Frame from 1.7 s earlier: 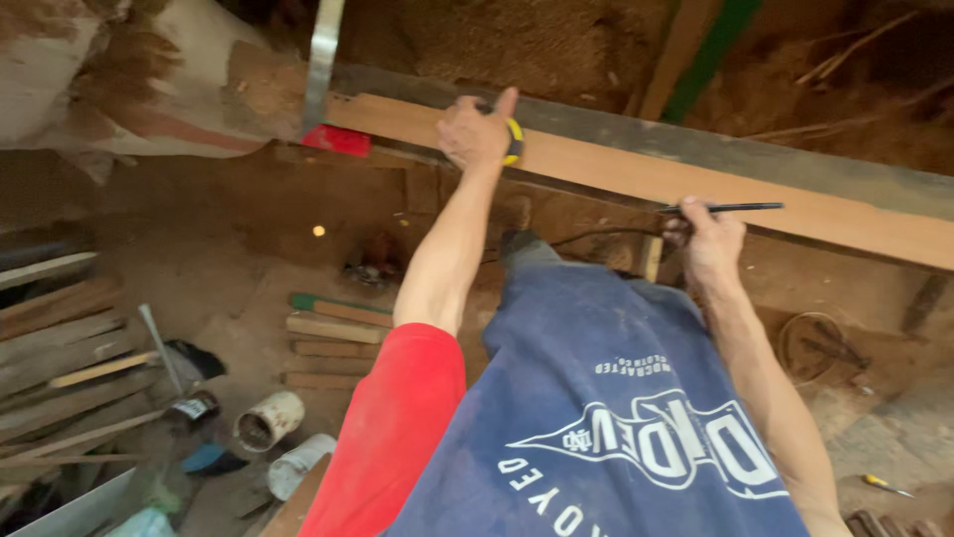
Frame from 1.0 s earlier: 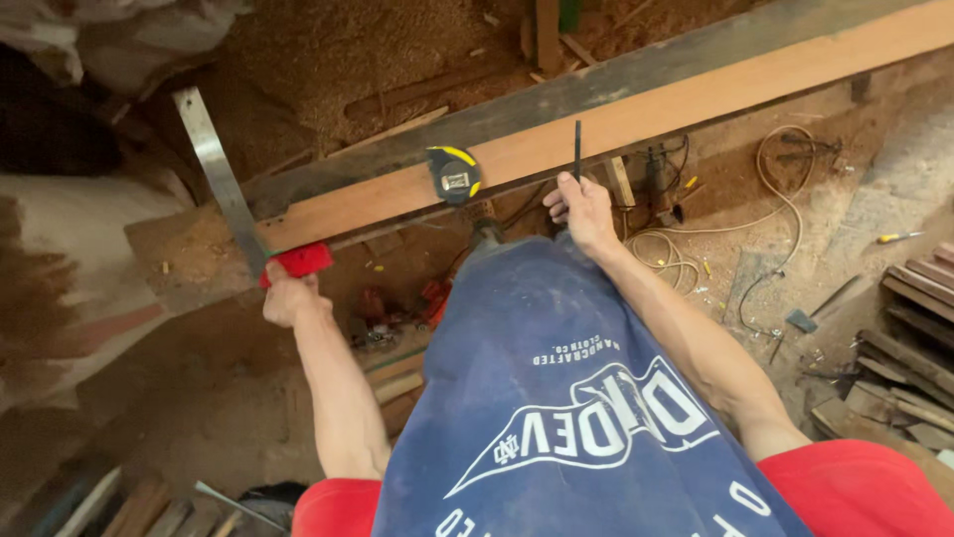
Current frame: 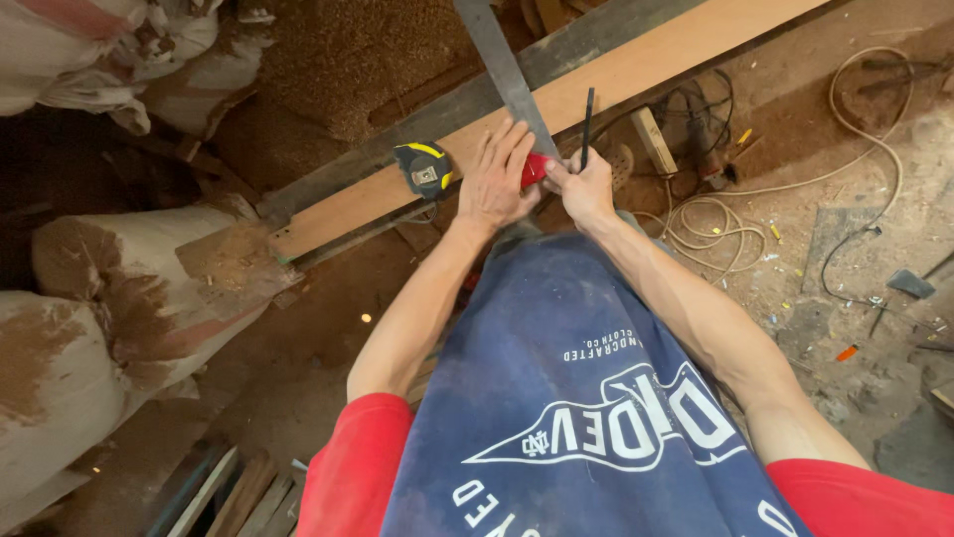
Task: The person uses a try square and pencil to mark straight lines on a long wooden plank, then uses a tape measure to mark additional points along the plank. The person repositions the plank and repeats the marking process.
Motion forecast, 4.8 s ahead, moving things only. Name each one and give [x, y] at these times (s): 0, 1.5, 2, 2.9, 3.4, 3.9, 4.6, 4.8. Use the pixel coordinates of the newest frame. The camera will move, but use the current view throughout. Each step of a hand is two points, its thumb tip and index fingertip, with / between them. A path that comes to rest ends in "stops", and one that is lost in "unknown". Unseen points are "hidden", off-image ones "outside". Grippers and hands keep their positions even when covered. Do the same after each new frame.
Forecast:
steel try square with red handle: [516, 92] [506, 85] [508, 87] [453, 131] [355, 163] [377, 147] [372, 141] [382, 140]
black and yellow tape measure: [425, 169] [425, 169] [425, 169] [425, 169] [420, 170] [505, 152] [633, 126] [658, 120]
black pencil: [587, 128] [566, 136] [566, 150] [553, 119] [540, 126] [527, 132] [649, 90] [671, 83]
left hand: [533, 188]/[528, 138] [525, 186]/[533, 133] [524, 187]/[533, 133] [475, 196]/[464, 178] [406, 228]/[391, 214] [402, 227]/[386, 195] [438, 196]/[391, 177] [450, 189]/[395, 177]
right hand: [550, 161]/[573, 168] [548, 127]/[549, 117] [549, 134]/[548, 125] [542, 131]/[550, 129] [421, 198]/[419, 135] [504, 173]/[507, 136] [665, 120]/[622, 106] [689, 114]/[643, 114]

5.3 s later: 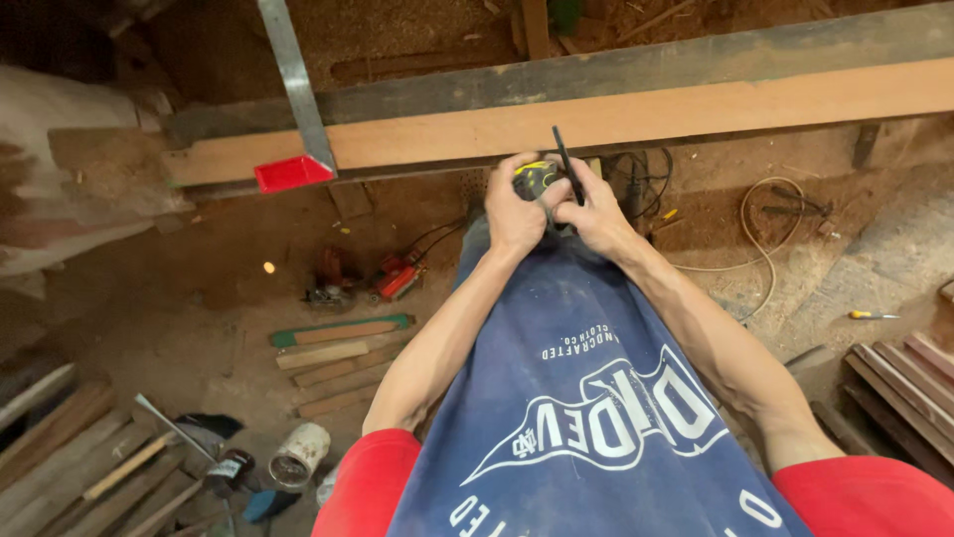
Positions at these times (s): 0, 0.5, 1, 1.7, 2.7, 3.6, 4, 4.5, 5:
black and yellow tape measure: [538, 182] [545, 193] [522, 184] [554, 172] [509, 170] [431, 171] [438, 167] [440, 167] [450, 194]
black pencil: [568, 166] [593, 168] [617, 159] [669, 168] [764, 154] [779, 153] [782, 154] [787, 153] [598, 126]
left hand: [560, 183]/[528, 153] [546, 162]/[563, 161] [546, 195]/[533, 176] [584, 169]/[563, 164] [541, 165]/[523, 156] [450, 164]/[423, 160] [451, 162]/[423, 157] [455, 162]/[427, 158] [465, 167]/[429, 162]
right hand: [556, 209]/[551, 158] [570, 203]/[565, 175] [584, 181]/[591, 184] [656, 147]/[652, 159] [749, 137]/[745, 133] [757, 139]/[757, 140] [766, 139]/[769, 141] [771, 139]/[768, 139] [577, 146]/[571, 153]

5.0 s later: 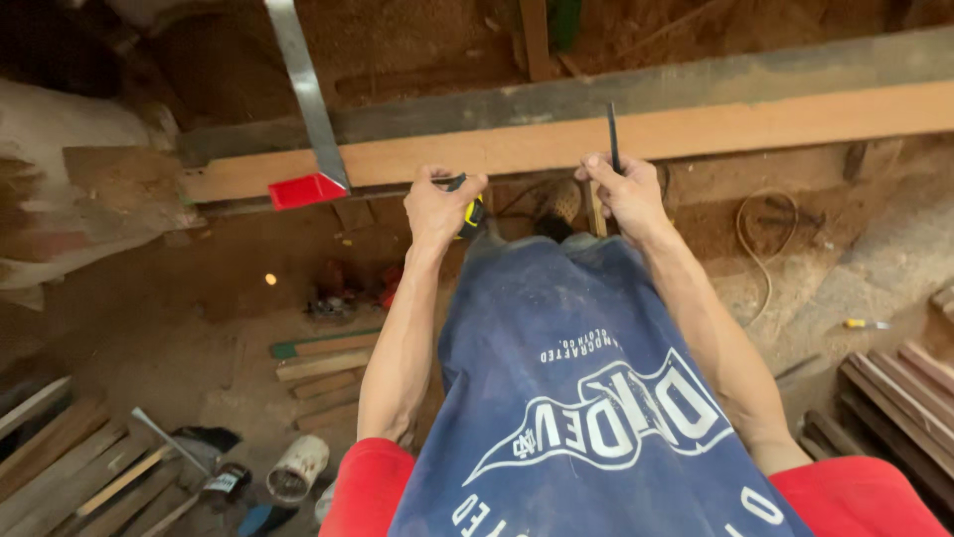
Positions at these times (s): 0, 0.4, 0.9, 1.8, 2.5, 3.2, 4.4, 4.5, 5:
steel try square with red handle: [313, 116] [313, 116] [307, 122] [487, 240] [518, 228] [517, 218] [529, 237] [529, 237] [529, 259]
black and yellow tape measure: [464, 206] [397, 156] [394, 175] stops
black pencil: [613, 140] [602, 152] [570, 159] [584, 114] [548, 95] [519, 110] [520, 99] [519, 98] [527, 126]
left hand: [482, 180]/[445, 174] [425, 142]/[374, 124] [332, 203]/[316, 172] [460, 291]/[457, 281] [541, 217]/[510, 199] [531, 213]/[504, 198] [528, 180]/[511, 169] stops
right hand: [592, 159]/[585, 166] [579, 169]/[578, 172] [548, 177]/[548, 181] [562, 121]/[567, 136] [536, 131]/[534, 120] [522, 125]/[515, 118] [530, 114]/[519, 116] [528, 115]/[520, 116] [513, 148]/[518, 146]

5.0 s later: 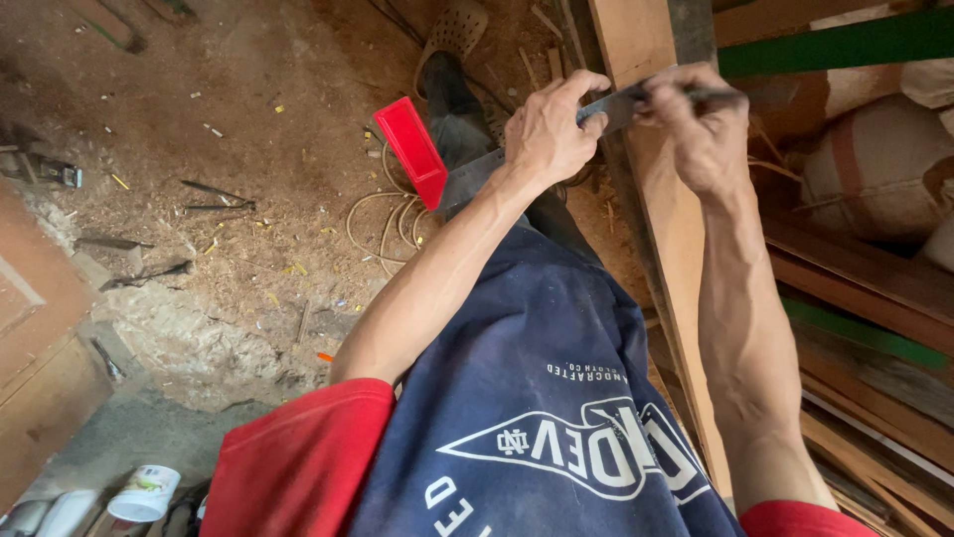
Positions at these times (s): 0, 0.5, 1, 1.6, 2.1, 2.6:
steel try square with red handle: [499, 164] [496, 167] [497, 162] [493, 157] [549, 155] [802, 40]
black pencil: [693, 95] [702, 88] [702, 85] [717, 76] [779, 159] [949, 207]
left hand: [600, 119]/[603, 83] [600, 119]/[607, 86] [600, 117]/[607, 86] [602, 111]/[590, 82] [649, 156]/[633, 136] [931, 128]/[892, 77]
right hand: [661, 86]/[654, 90] [644, 92]/[647, 86] [644, 90]/[648, 86] [656, 81]/[656, 74] [703, 151]/[712, 175] [908, 160]/[884, 195]

